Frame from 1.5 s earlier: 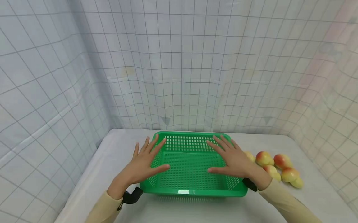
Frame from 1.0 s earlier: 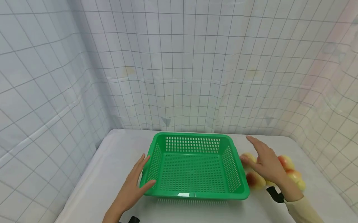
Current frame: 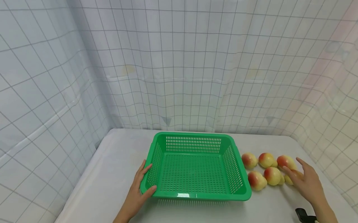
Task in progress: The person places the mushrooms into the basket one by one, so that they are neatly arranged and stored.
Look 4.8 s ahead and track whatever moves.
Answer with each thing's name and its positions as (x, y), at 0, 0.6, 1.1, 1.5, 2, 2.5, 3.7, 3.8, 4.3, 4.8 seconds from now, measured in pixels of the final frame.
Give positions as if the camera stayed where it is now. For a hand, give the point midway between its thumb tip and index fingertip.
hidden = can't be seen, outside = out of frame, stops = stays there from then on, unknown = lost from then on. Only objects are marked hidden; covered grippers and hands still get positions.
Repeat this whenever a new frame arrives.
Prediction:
red and yellow toy mushroom: (293, 178) (294, 178) (294, 177) (295, 177) (296, 177) (299, 175) (265, 155) (260, 155) (246, 152) (227, 148)
right hand: (286, 162) (286, 170) (289, 171) (289, 171) (290, 173) (293, 170) (257, 153) (253, 152) (238, 150) (219, 147)

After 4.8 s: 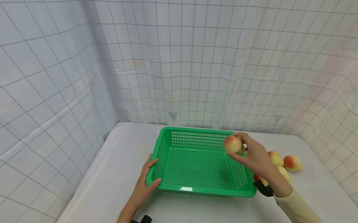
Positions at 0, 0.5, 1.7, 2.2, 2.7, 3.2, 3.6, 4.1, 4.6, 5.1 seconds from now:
red and yellow toy mushroom: (234, 145) (220, 140) (190, 140) (185, 145) (183, 148) stops
right hand: (224, 144) (211, 141) (182, 142) (176, 147) (175, 149) (174, 149) (173, 149) (173, 149) (174, 148) (183, 142)

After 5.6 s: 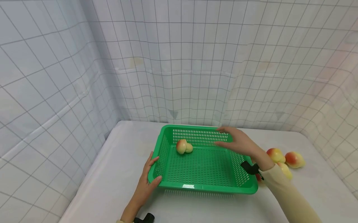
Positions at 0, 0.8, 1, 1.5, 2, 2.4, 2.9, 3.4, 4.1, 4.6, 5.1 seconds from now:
red and yellow toy mushroom: (285, 171) (285, 171) (285, 171) (285, 171) (285, 171) (280, 171) (280, 171) (280, 171) (280, 170) (283, 168) (280, 165)
right hand: (211, 137) (265, 147) (273, 150) (276, 161) (275, 163) (273, 165) (273, 167) (272, 167) (273, 167) (275, 165) (271, 160)

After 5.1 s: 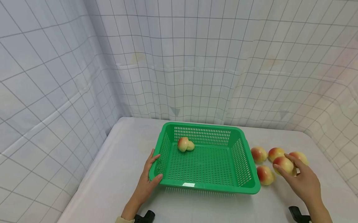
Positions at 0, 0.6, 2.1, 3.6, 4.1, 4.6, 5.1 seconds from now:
red and yellow toy mushroom: (284, 166) (272, 161) (229, 136) (206, 146) stops
right hand: (274, 160) (261, 157) (217, 137) (196, 147) stops

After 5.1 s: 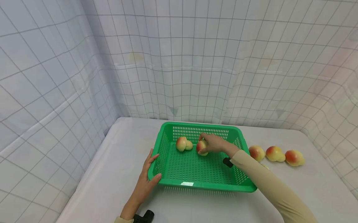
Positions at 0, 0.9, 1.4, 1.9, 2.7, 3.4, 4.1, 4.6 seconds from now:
right hand: (193, 147) (196, 142) (209, 139) (243, 139) (255, 159) (256, 165) (254, 168) (253, 169)

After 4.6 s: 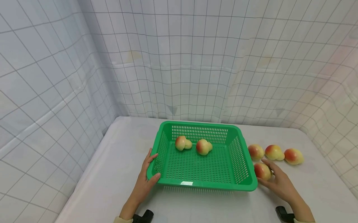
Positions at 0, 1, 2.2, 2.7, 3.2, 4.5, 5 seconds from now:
red and yellow toy mushroom: (263, 172) (264, 172) (267, 167) (268, 164) (263, 160) (233, 133) (223, 134)
right hand: (252, 168) (253, 169) (258, 164) (259, 161) (255, 158) (223, 133) (214, 135)

